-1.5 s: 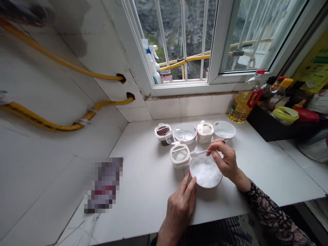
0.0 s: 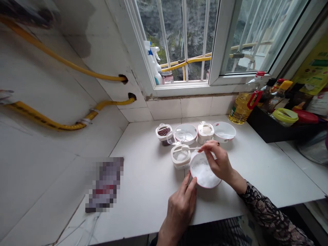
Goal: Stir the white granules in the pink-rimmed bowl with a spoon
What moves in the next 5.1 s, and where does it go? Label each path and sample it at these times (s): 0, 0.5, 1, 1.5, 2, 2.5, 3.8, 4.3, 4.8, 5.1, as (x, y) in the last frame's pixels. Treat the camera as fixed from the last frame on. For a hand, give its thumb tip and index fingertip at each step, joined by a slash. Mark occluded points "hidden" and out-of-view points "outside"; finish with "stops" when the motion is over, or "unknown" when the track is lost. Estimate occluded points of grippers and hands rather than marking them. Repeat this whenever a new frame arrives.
small white plastic spoon: (192, 148) (200, 154) (201, 161) (202, 161) (203, 161) (203, 161) (202, 160) (204, 160) (203, 158) (194, 148)
right hand: (205, 149)/(200, 150) (213, 152)/(209, 157) (209, 157)/(206, 162) (212, 155)/(209, 159) (211, 155)/(209, 159) (210, 155)/(208, 158) (209, 156)/(206, 160) (211, 153)/(208, 157) (213, 150)/(211, 152) (206, 149)/(202, 151)

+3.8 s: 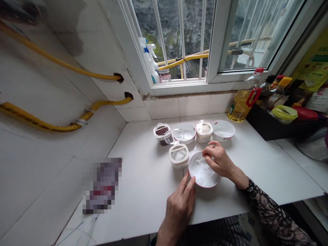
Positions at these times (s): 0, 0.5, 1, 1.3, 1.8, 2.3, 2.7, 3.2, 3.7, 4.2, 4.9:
small white plastic spoon: (201, 159) (202, 159) (202, 158) (192, 147) (202, 155) (202, 162) (202, 161) (201, 161) (199, 164) (203, 161) (188, 154)
right hand: (208, 155)/(204, 159) (209, 152)/(207, 156) (211, 149)/(209, 151) (204, 149)/(201, 150) (213, 152)/(209, 157) (210, 154)/(208, 159) (210, 154)/(207, 159) (208, 156)/(205, 162) (207, 157)/(204, 164) (210, 153)/(208, 156) (200, 157)/(193, 160)

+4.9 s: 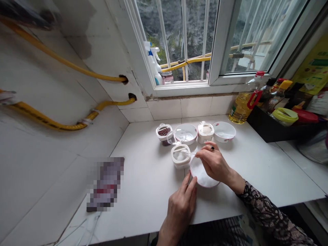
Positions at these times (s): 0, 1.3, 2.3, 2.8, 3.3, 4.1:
small white plastic spoon: (191, 154) (203, 161) (200, 152) (200, 163) (203, 167) (194, 148)
right hand: (202, 157)/(195, 160) (212, 152)/(210, 155) (212, 151)/(208, 155) (207, 159)/(205, 164) (209, 159)/(208, 164) (206, 148)/(203, 149)

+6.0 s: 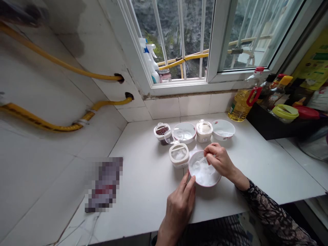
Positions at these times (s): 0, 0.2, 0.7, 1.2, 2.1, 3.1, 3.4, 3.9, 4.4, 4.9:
right hand: (208, 154)/(208, 162) (207, 155)/(206, 162) (207, 157)/(205, 160) (211, 147)/(209, 149) (207, 158)/(205, 164) (204, 155)/(200, 160) (205, 156)/(199, 159) (208, 152)/(204, 156) (206, 154)/(201, 160) (209, 151)/(205, 155)

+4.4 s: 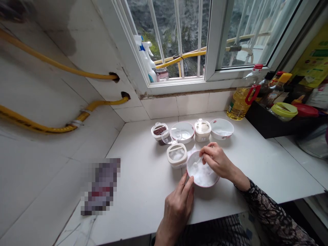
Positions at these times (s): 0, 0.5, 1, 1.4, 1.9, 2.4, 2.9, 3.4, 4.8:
small white plastic spoon: (198, 161) (201, 161) (191, 146) (190, 150) (197, 161) (199, 161) (199, 162) (199, 164) (198, 164)
right hand: (205, 154)/(200, 159) (207, 151)/(204, 155) (203, 141)/(198, 143) (204, 149)/(198, 151) (201, 158)/(197, 162) (206, 152)/(203, 158) (205, 155)/(201, 161) stops

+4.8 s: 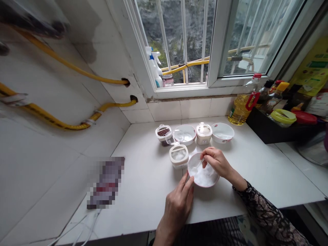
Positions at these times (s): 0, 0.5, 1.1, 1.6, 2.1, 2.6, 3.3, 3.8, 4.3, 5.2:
small white plastic spoon: (198, 165) (201, 160) (184, 153) (199, 158) (197, 165) (200, 160) (183, 152) (197, 162) (197, 160) (197, 166)
right hand: (205, 156)/(201, 162) (208, 150)/(205, 153) (196, 153)/(188, 154) (206, 152)/(202, 157) (203, 157)/(199, 163) (207, 151)/(204, 154) (197, 154)/(188, 155) (203, 156)/(198, 161) (204, 154)/(200, 159) (202, 160)/(197, 166)

